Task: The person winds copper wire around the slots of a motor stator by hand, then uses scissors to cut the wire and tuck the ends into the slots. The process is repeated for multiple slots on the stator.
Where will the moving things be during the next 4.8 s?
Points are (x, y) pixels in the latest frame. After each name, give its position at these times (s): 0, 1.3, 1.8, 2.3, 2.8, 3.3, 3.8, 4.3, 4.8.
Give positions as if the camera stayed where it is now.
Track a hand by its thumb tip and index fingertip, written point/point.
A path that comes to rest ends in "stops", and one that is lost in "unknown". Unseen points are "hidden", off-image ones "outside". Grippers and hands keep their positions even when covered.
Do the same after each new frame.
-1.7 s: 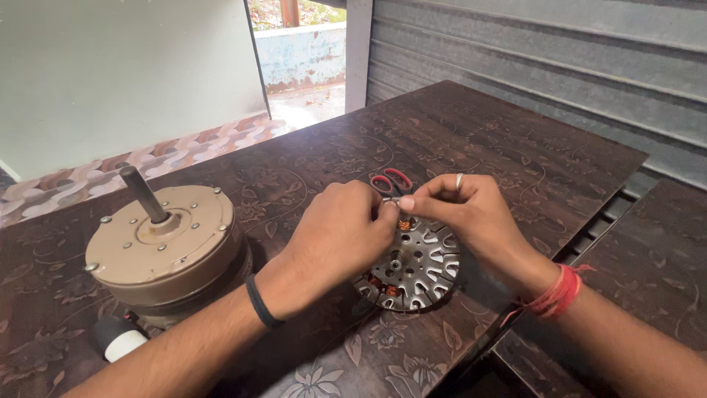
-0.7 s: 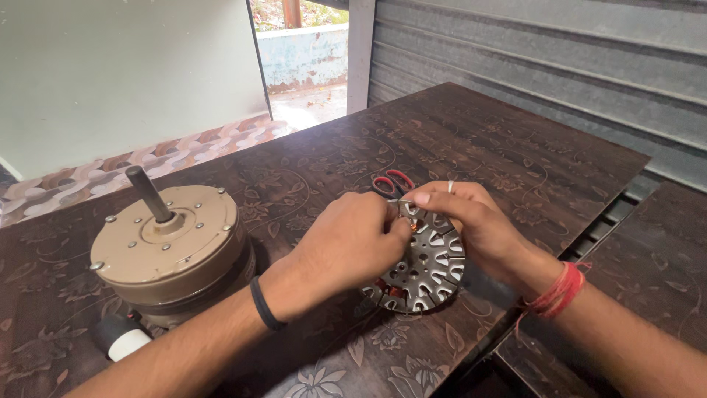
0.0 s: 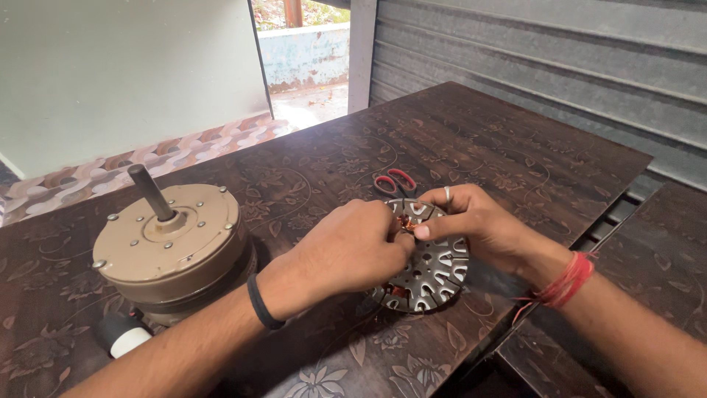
thin copper wire: (409, 227) (404, 223) (408, 229) (409, 246) (413, 272) (407, 254) (405, 243) (413, 265) hidden
left hand: (407, 243)/(384, 258) (398, 229)/(376, 247) (401, 237)/(379, 251) (406, 276)/(383, 281) (397, 326)/(374, 326) (407, 255)/(362, 268) (404, 285)/(383, 281) (414, 365)/(378, 354) (387, 360)/(367, 355)
right hand: (421, 232)/(407, 220) (415, 217)/(411, 223) (421, 240)/(415, 238) (415, 244)/(409, 242) (417, 219)/(410, 230) (409, 224)/(407, 230) stops

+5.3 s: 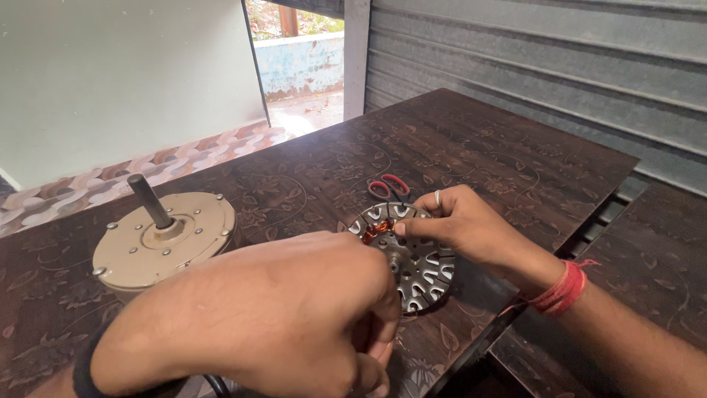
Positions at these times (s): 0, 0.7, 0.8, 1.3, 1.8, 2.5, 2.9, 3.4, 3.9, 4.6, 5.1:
thin copper wire: hidden hidden hidden hidden (390, 237) (391, 280) (397, 237) (403, 245) (397, 202) (389, 205) (402, 200)
left hand: (362, 370)/(343, 367) outside outside (411, 236)/(324, 265) (381, 243)/(370, 247) outside (403, 246)/(351, 241) (399, 256)/(377, 281) (388, 197)/(380, 222) (383, 213)/(369, 242) (396, 184)/(388, 220)
right hand: (399, 227)/(400, 234) (400, 227)/(401, 233) (399, 228)/(401, 234) (396, 229)/(405, 237) (399, 227)/(397, 230) (400, 227)/(398, 231) (400, 225)/(400, 234) (404, 226)/(397, 198) (419, 241)/(405, 234) (418, 235)/(411, 234) (418, 213)/(414, 212)

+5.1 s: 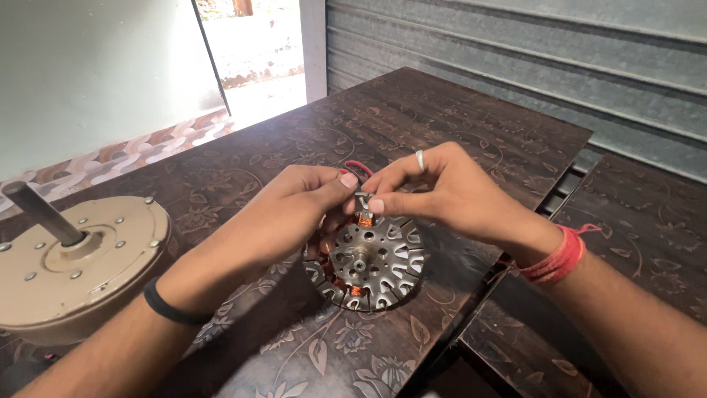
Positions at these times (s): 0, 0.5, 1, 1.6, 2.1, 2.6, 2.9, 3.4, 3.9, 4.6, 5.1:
thin copper wire: (360, 193) (357, 189) (362, 194) (357, 208) (356, 210) (360, 220) (361, 232) (359, 235) (355, 244) (360, 272) (361, 238)
left hand: (351, 176)/(346, 217) (338, 182)/(337, 215) (349, 179)/(338, 225) (346, 189)/(339, 234) (346, 197)/(337, 239) (353, 214)/(342, 243) (361, 235)/(345, 259) (360, 242)/(333, 264) (359, 252)/(333, 268) (355, 294)/(332, 298) outside
right hand: (378, 207)/(374, 205) (380, 194)/(376, 192) (383, 209)/(374, 193) (376, 233)/(365, 193) (378, 230)/(365, 199) (372, 231)/(359, 211) (376, 233)/(362, 218) (381, 213)/(372, 209) (383, 227)/(372, 218) (378, 237)/(370, 232) (376, 238)/(370, 231)

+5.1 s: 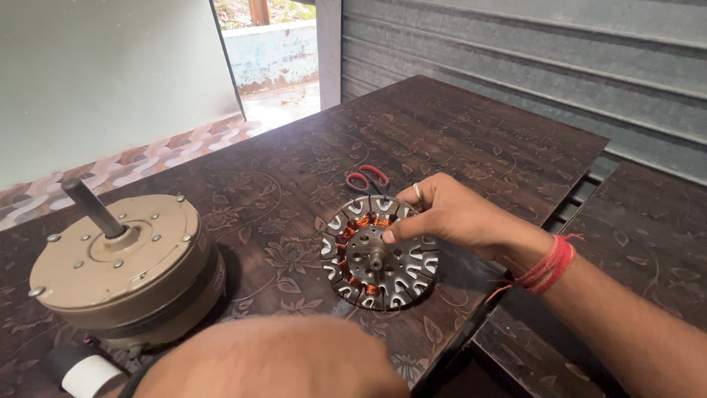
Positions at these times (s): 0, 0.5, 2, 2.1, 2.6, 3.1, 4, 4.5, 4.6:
red and black handled scissors: (372, 188) (372, 188) (508, 85) (514, 90) (531, 152) (577, 136) (515, 116) (479, 122) (495, 153)
thin copper wire: (375, 238) (376, 207) hidden hidden hidden hidden hidden hidden hidden
left hand: outside (371, 201)/(354, 190) (379, 223)/(385, 196) (379, 223)/(385, 196) (381, 223)/(388, 199) (348, 194)/(367, 189) (361, 194)/(374, 192) stops
right hand: (389, 240)/(383, 233) (386, 221)/(381, 218) (462, 131)/(459, 129) (460, 141)/(460, 137) (459, 181)/(464, 169) (514, 147)/(519, 148) (434, 175)/(436, 164) (406, 193)/(411, 183) (410, 201)/(417, 190)

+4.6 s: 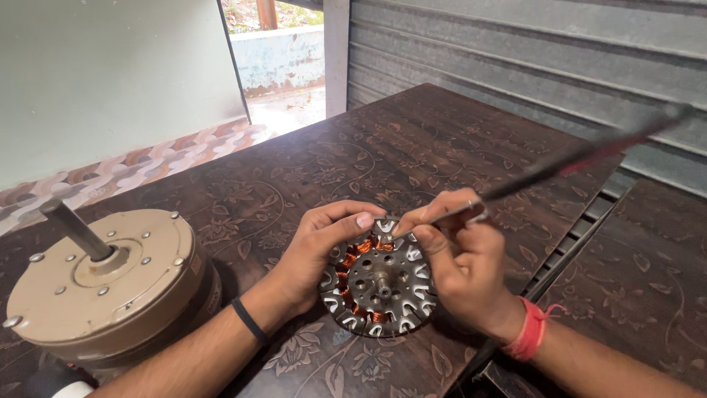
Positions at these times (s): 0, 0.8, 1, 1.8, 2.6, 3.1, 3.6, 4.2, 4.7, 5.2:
round slotted metal motor stator: (380, 277) (379, 278) (378, 279) (377, 278) (382, 278) (374, 281) (336, 295) (336, 300) (337, 302) (343, 299)
red and black handled scissors: (514, 186) (525, 221) (516, 214) (515, 202) (565, 196) (542, 174) (471, 162) (437, 160) (460, 187) (480, 199)
left hand: (367, 219)/(384, 218) (378, 238)/(384, 219) (377, 237)/(384, 220) (378, 245)/(382, 221) (380, 237)/(388, 224) (341, 199)/(335, 245) (335, 215)/(347, 246) (344, 217)/(347, 241) (339, 218)/(343, 250) (341, 218)/(342, 250)
right hand: (418, 227)/(426, 215) (419, 238)/(427, 228) (416, 234)/(423, 226) (414, 232)/(423, 223) (465, 200)/(473, 192) (441, 202)/(443, 194) (405, 214)/(403, 200) (375, 211)/(376, 208) (376, 235)/(386, 230) (374, 241)/(392, 234)

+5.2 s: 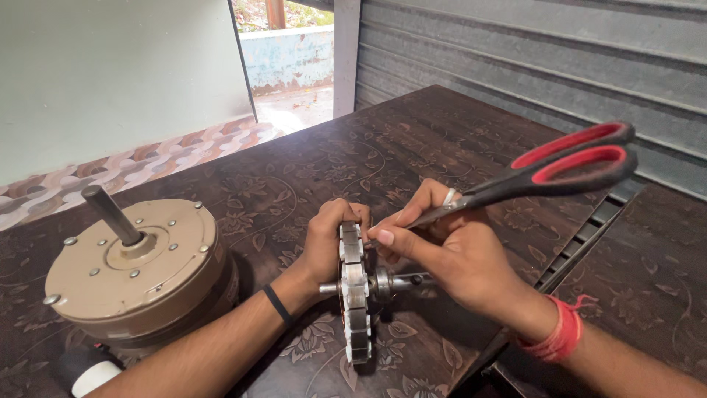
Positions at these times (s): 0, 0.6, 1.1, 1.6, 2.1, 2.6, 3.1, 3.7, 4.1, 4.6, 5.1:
round slotted metal motor stator: (355, 291) (361, 287) (360, 289) (360, 288) (354, 291) (351, 291) (354, 296) (345, 298) (348, 300) (349, 301) (369, 265)
red and black handled scissors: (492, 193) (487, 193) (489, 205) (503, 236) (470, 173) (494, 216) (519, 226) (527, 220) (512, 207) (514, 238) (529, 166)
left hand: (353, 212)/(354, 244) (349, 210)/(350, 241) (349, 210)/(348, 240) (350, 209)/(348, 239) (353, 209)/(352, 242) (353, 207)/(364, 240) (353, 212)/(360, 244) (363, 219)/(362, 248) (364, 218)/(359, 251) (359, 220)/(354, 251) (327, 196)/(332, 227)
right hand: (388, 233)/(405, 227) (393, 225)/(414, 216) (392, 230)/(414, 224) (395, 242)/(412, 239) (389, 219)/(402, 216) (393, 245)/(408, 236) (415, 229)/(427, 225) (409, 255)/(419, 246) (397, 251)/(412, 242) (385, 270)/(403, 263) (468, 194)/(474, 185)

